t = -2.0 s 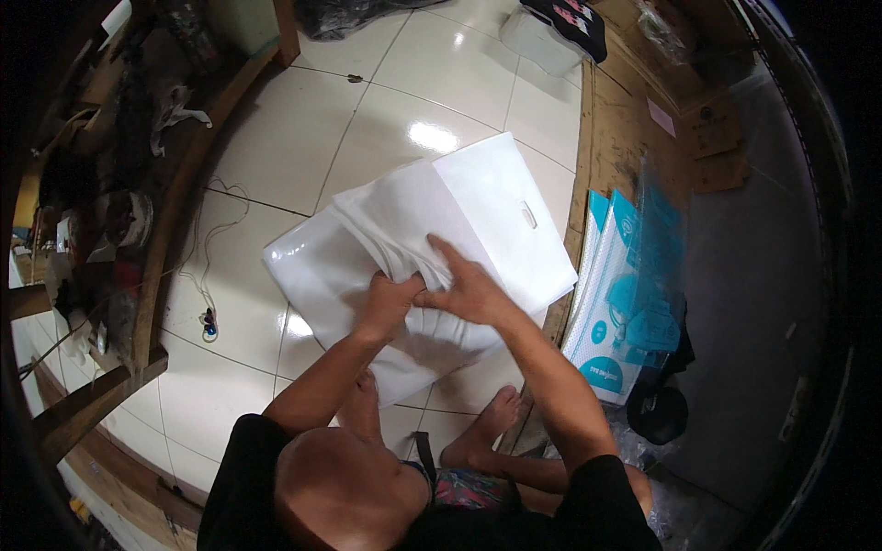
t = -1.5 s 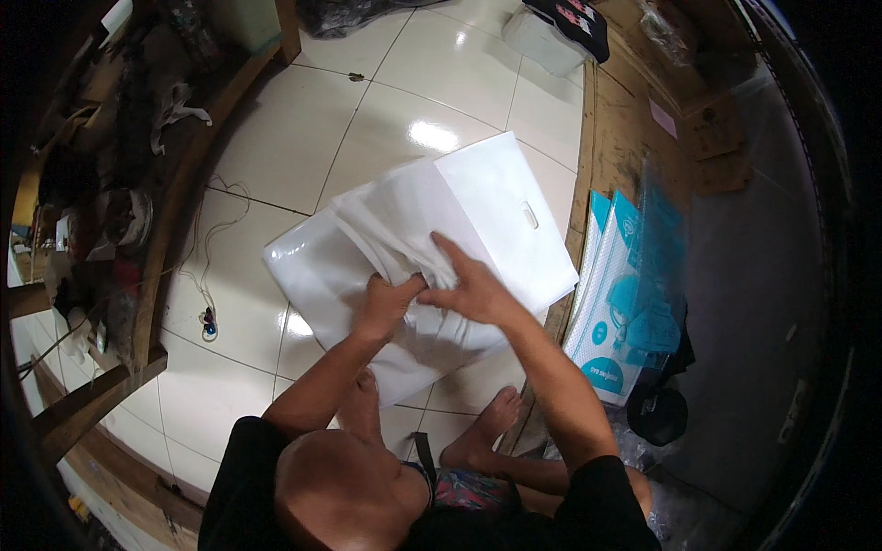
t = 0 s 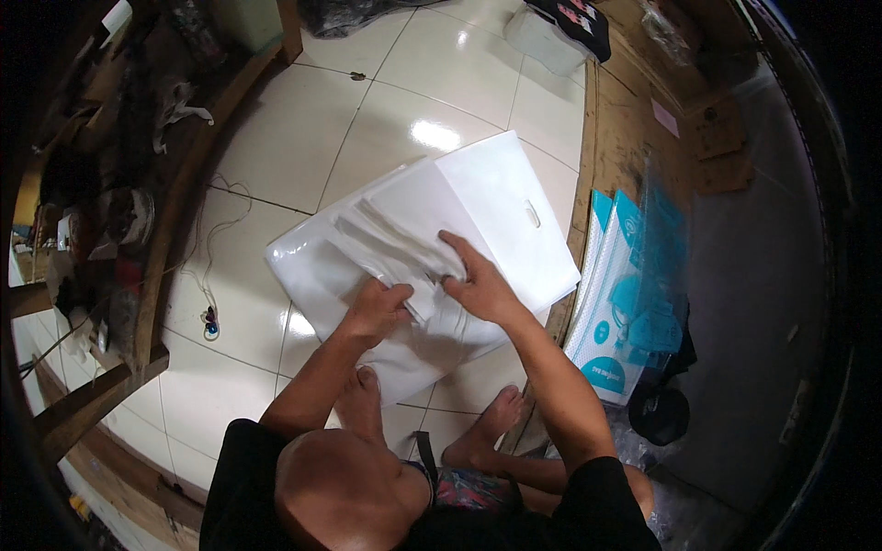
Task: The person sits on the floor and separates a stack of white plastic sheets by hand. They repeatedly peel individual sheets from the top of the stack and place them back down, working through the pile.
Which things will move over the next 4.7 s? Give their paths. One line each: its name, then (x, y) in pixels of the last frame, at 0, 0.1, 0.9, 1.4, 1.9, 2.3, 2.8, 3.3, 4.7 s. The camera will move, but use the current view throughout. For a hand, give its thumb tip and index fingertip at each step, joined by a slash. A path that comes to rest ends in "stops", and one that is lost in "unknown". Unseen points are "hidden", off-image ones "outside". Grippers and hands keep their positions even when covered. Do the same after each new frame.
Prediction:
right hand: (445, 285)/(444, 234) (463, 276)/(458, 225) (427, 297)/(433, 242) (423, 298)/(433, 236) (439, 284)/(450, 223) (470, 268)/(466, 215) (439, 291)/(439, 237) (439, 292)/(433, 241) (431, 296)/(435, 234)

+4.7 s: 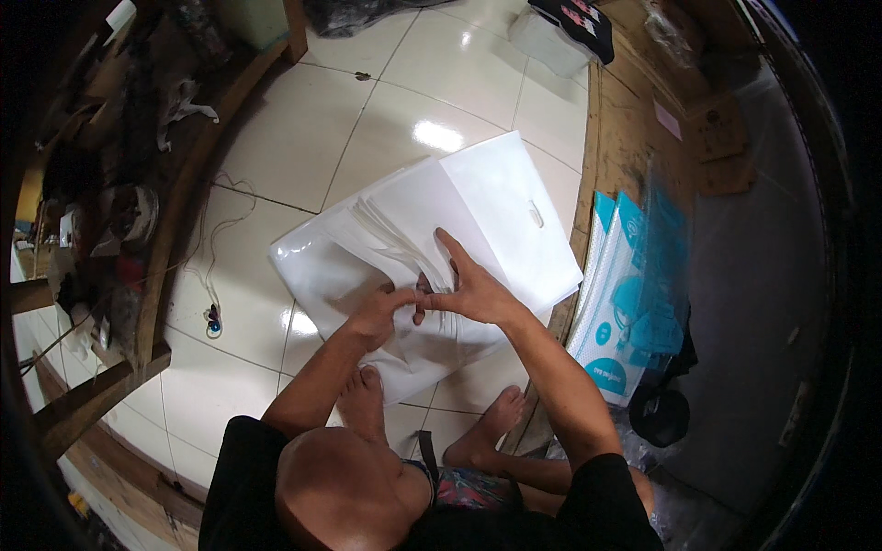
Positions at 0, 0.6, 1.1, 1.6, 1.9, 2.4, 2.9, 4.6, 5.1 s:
stack of white plastic bags: (423, 258) (428, 259) (425, 259) (427, 258) (427, 259) (427, 258) (424, 258) (440, 258) (444, 254)
left hand: (417, 287)/(427, 287) (465, 344)/(465, 324) (404, 296)/(416, 286) (423, 288)/(425, 282) (398, 294)/(397, 289) (426, 285)/(430, 275) (421, 282)/(421, 276) (413, 288)/(426, 285) (426, 272)/(434, 275)
right hand: (437, 296)/(441, 233) (456, 268)/(462, 218) (437, 287)/(446, 227) (443, 291)/(439, 239) (481, 250)/(487, 209) (444, 296)/(439, 240) (430, 302)/(436, 236) (543, 213)/(561, 196) (537, 218)/(538, 206)

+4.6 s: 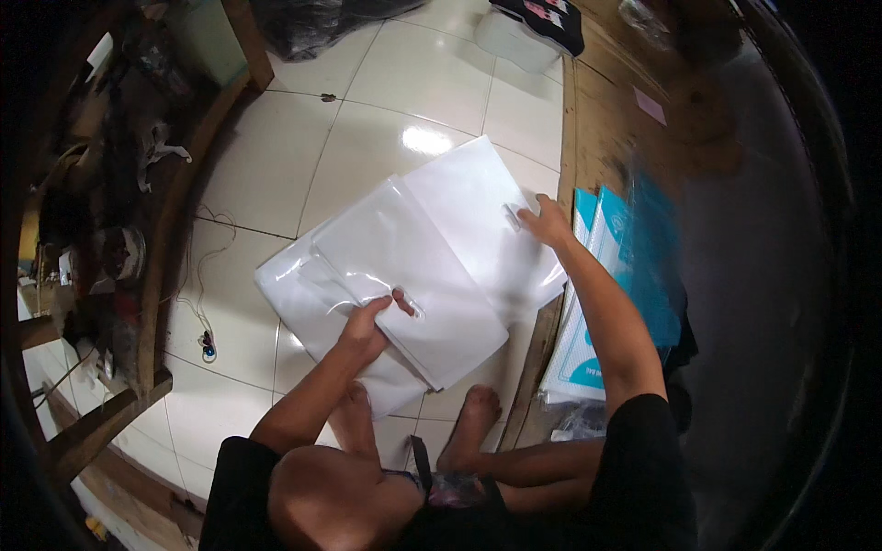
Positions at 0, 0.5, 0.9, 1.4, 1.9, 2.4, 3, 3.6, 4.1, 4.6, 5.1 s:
stack of white plastic bags: (416, 269) (419, 265) (392, 278) (386, 278) (388, 276) (380, 284) (387, 412) (244, 480) (334, 392) (386, 311) (373, 305)
left hand: (390, 301)/(403, 297) (399, 286)/(408, 287) (398, 276)/(416, 277) (407, 287)/(417, 287) (406, 296)/(414, 292) (425, 311)/(423, 301) (414, 429)/(407, 415) unknown
right hand: (519, 214)/(538, 195) (513, 220)/(516, 207) (448, 287)/(448, 246) (419, 323)/(408, 289) (444, 294)/(434, 261) (416, 354)/(422, 287) (421, 316)/(409, 305) (379, 337)/(354, 345) (462, 268)/(447, 249) (486, 253)/(492, 242) (481, 250)/(485, 229)

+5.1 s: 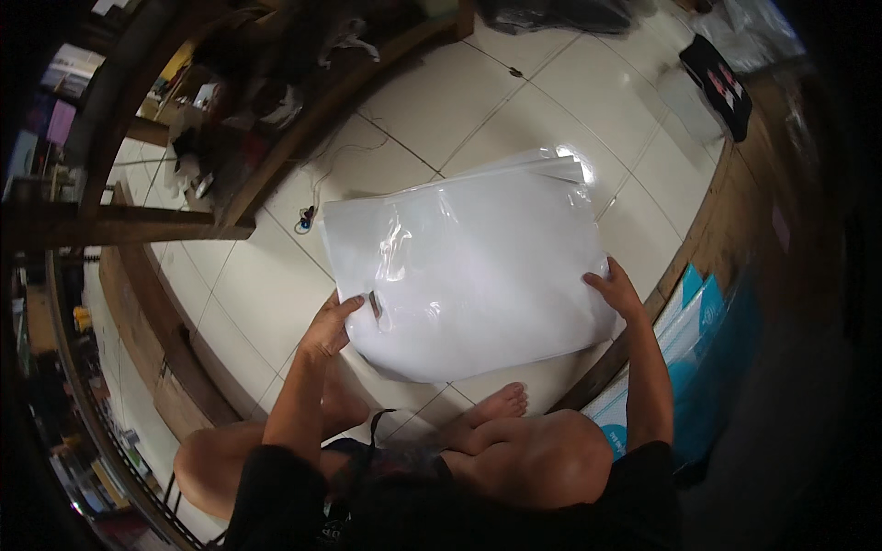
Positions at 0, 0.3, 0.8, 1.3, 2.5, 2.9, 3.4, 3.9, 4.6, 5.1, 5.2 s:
stack of white plastic bags: (471, 269) (469, 272) (466, 274) (467, 271) (453, 272) (455, 269) (449, 265) (431, 270) (440, 272) stops
left hand: (369, 303)/(373, 291) (372, 314)/(378, 301) (364, 319)/(376, 310) (359, 326)/(367, 317) (346, 327)/(352, 324) (356, 319)/(361, 311) (399, 285)/(403, 284) (392, 282)/(402, 282) (403, 287)/(400, 279) (413, 289)/(402, 276) (412, 290)/(403, 276)
right hand: (585, 274)/(596, 259) (583, 277)/(590, 263) (584, 291)/(595, 258) (589, 300)/(592, 274) (562, 262)/(570, 259) (562, 257)/(566, 242) (489, 293)/(502, 267) (411, 340)/(418, 305) (444, 364)/(430, 324) (445, 346)/(425, 304) (428, 336)/(404, 292)

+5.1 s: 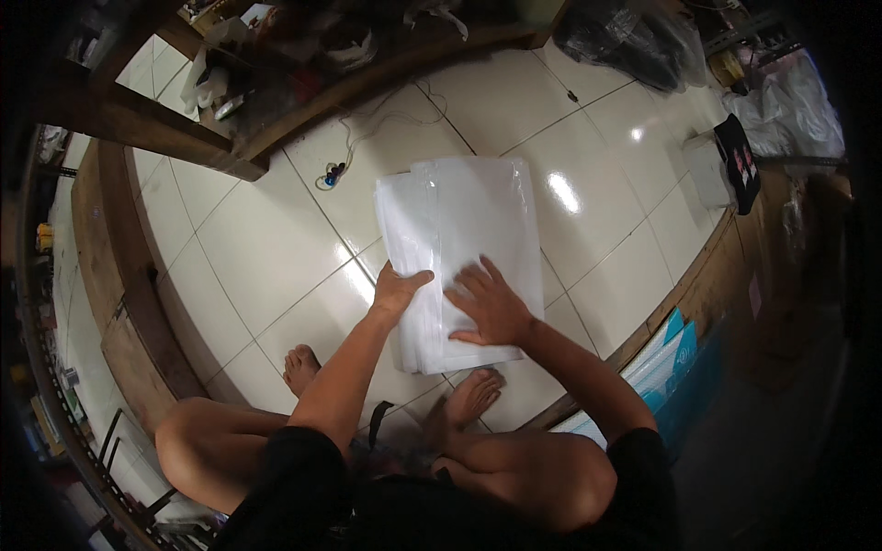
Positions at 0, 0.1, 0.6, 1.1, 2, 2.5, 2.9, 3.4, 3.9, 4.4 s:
stack of white plastic bags: (459, 259) (461, 259) (461, 256) (460, 256) (490, 256) (492, 259) (491, 257) (489, 256) (492, 258) (498, 255)
right hand: (454, 338)/(443, 291) (440, 325)/(426, 275) (437, 322)/(428, 261) (444, 324)/(429, 267) (565, 279)/(577, 240) (549, 297)/(544, 255) (614, 271)/(626, 242) (488, 313)/(473, 267) (588, 273)/(614, 246) (537, 277)/(537, 266)

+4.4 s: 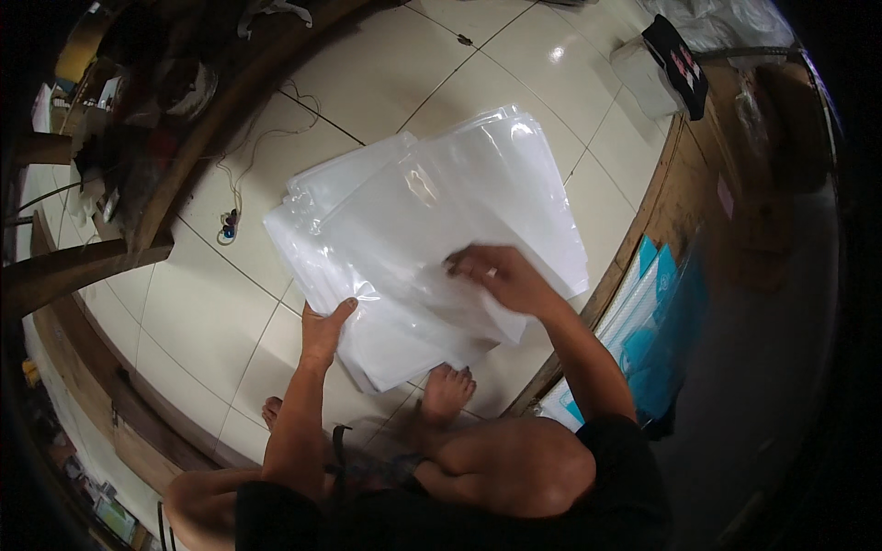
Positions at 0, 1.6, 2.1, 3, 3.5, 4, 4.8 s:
right hand: (471, 264)/(469, 249) (534, 243)/(539, 231) (477, 215)/(491, 176) (488, 162)/(492, 131) (498, 158)/(490, 124) (507, 181)/(501, 171) (494, 173)/(485, 155)

